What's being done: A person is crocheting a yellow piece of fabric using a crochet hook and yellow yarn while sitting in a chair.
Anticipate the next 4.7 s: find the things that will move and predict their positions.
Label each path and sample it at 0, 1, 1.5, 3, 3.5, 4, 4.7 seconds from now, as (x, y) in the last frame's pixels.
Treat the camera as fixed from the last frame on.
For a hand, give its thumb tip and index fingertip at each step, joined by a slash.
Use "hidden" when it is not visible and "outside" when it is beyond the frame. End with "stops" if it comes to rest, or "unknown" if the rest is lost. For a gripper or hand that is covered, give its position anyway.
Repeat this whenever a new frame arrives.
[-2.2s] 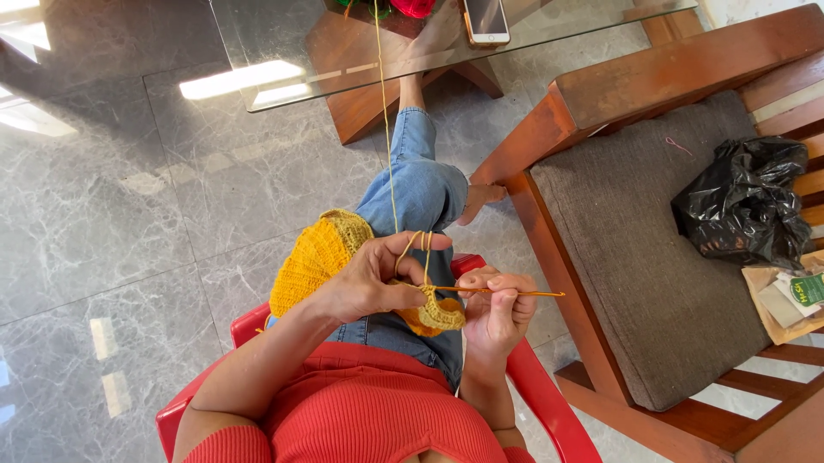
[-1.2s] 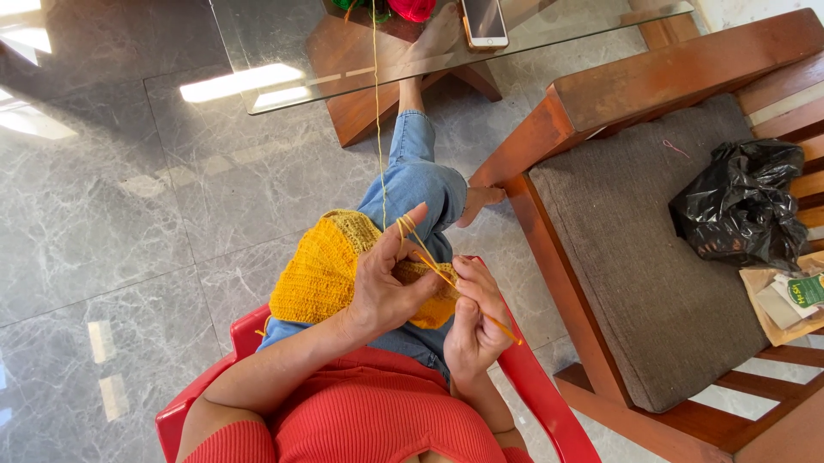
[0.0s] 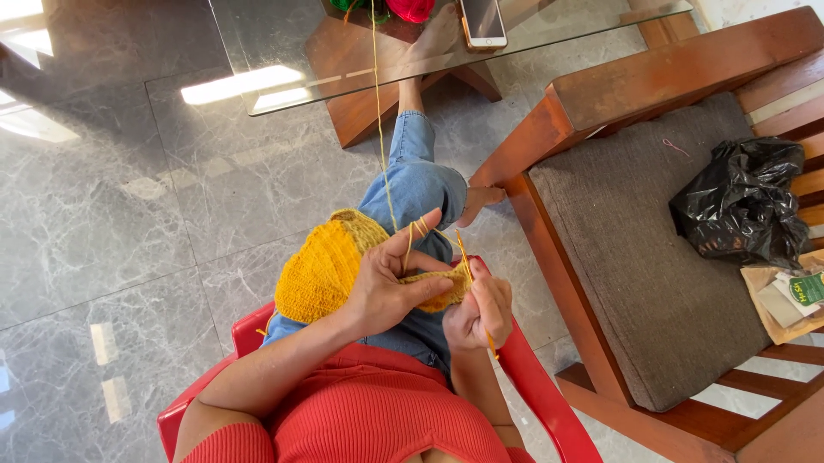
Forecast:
orange crochet hook: (476, 295) (493, 297) (458, 297) (485, 307) (487, 302) stops
yellow crocheted fabric: (344, 268) (341, 264) (342, 266) (374, 273) (381, 288) (346, 265) (344, 265)
yellow yarn strand: (385, 174) (376, 177) (391, 173) (374, 161) (366, 161) (396, 159) (409, 161)
left hand: (453, 282)/(441, 212) (432, 290)/(447, 236) (444, 288)/(437, 221) (375, 318)/(425, 288) (406, 251)/(399, 256) (455, 306)/(394, 190) (446, 308)/(406, 194)
right hand: (471, 294)/(473, 285) (516, 301)/(500, 298) (451, 305)/(452, 292) (507, 295)/(490, 299) (509, 293)/(491, 297) (507, 300)/(490, 301) (514, 304)/(495, 298)

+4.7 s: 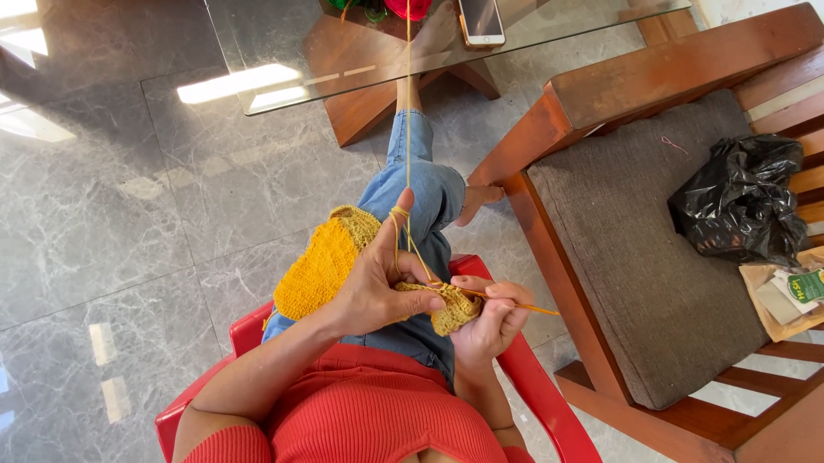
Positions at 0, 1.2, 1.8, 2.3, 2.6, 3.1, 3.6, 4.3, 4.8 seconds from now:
orange crochet hook: (489, 298) (457, 294) (487, 302) (495, 311) (492, 311) (490, 316) (485, 323) (483, 302) (467, 280)
left hand: (447, 308)/(406, 193) (450, 289)/(407, 200) (440, 290)/(418, 204) (425, 302)/(438, 224) (410, 319)/(452, 257) (411, 315)/(452, 260) (409, 310)/(448, 260) (449, 300)/(433, 210) (448, 303)/(440, 222)
right hand: (514, 304)/(495, 297) (446, 295)/(451, 288) (498, 307)/(483, 295) (512, 313)/(493, 307) (511, 313)/(493, 307) (505, 323)/(488, 313) (498, 339)/(480, 323) (492, 302)/(482, 298) (482, 286)/(474, 284)

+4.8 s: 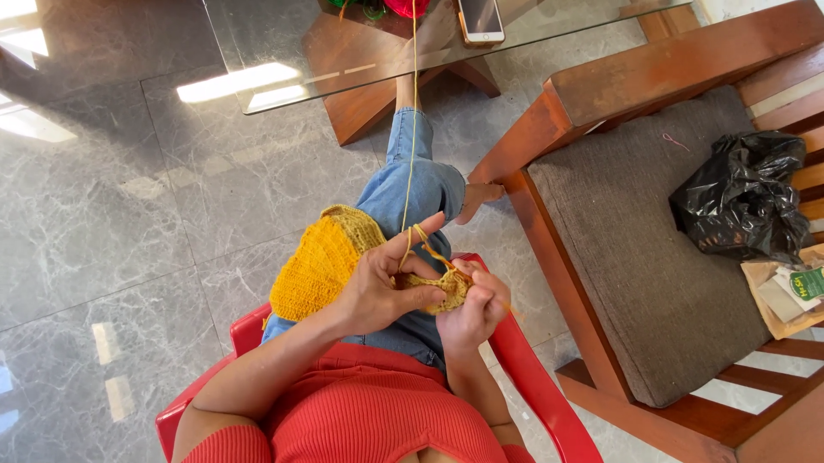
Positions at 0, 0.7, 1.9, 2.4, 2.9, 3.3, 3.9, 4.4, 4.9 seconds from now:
orange crochet hook: (466, 278) (485, 283) (491, 296) (470, 280) (479, 289) (478, 292) (458, 289) (481, 289) (495, 309)
yellow crocheted fabric: (342, 265) (336, 264) (338, 264) (341, 264) (373, 272) (373, 270) (342, 262) stops
yellow yarn strand: (411, 167) (379, 169) (396, 165) (396, 166) (414, 167) (413, 165) (413, 162) (409, 161) (406, 163)
left hand: (447, 301)/(439, 219) (423, 286)/(439, 236) (425, 281)/(439, 239) (438, 291)/(444, 248) (398, 287)/(426, 278) (407, 303)/(427, 292) (453, 288)/(437, 217) (433, 288)/(432, 234) (426, 287)/(437, 272)
right hand: (481, 284)/(474, 281) (508, 280)/(494, 280) (507, 300)/(493, 298) (480, 277)/(464, 275) (499, 281)/(481, 284) (498, 284)/(480, 288) (447, 292)/(447, 282) (497, 293)/(479, 287) (508, 310)/(493, 306)

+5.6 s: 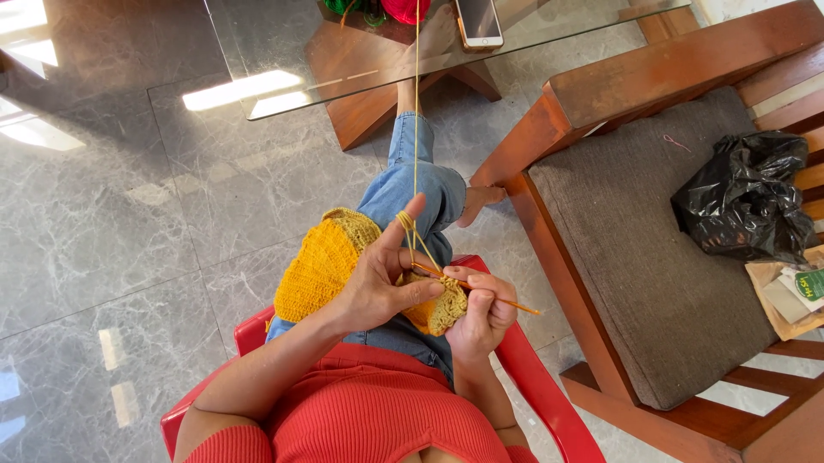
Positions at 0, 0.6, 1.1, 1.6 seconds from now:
orange crochet hook: (476, 289) (479, 294) (466, 293) (459, 300)
left hand: (442, 294)/(419, 199) (451, 330)/(464, 263) (451, 290)/(436, 225) (443, 283)/(436, 230)
right hand: (488, 289)/(476, 284) (498, 292)/(475, 289) (463, 301)/(459, 286) (456, 305)/(457, 296)

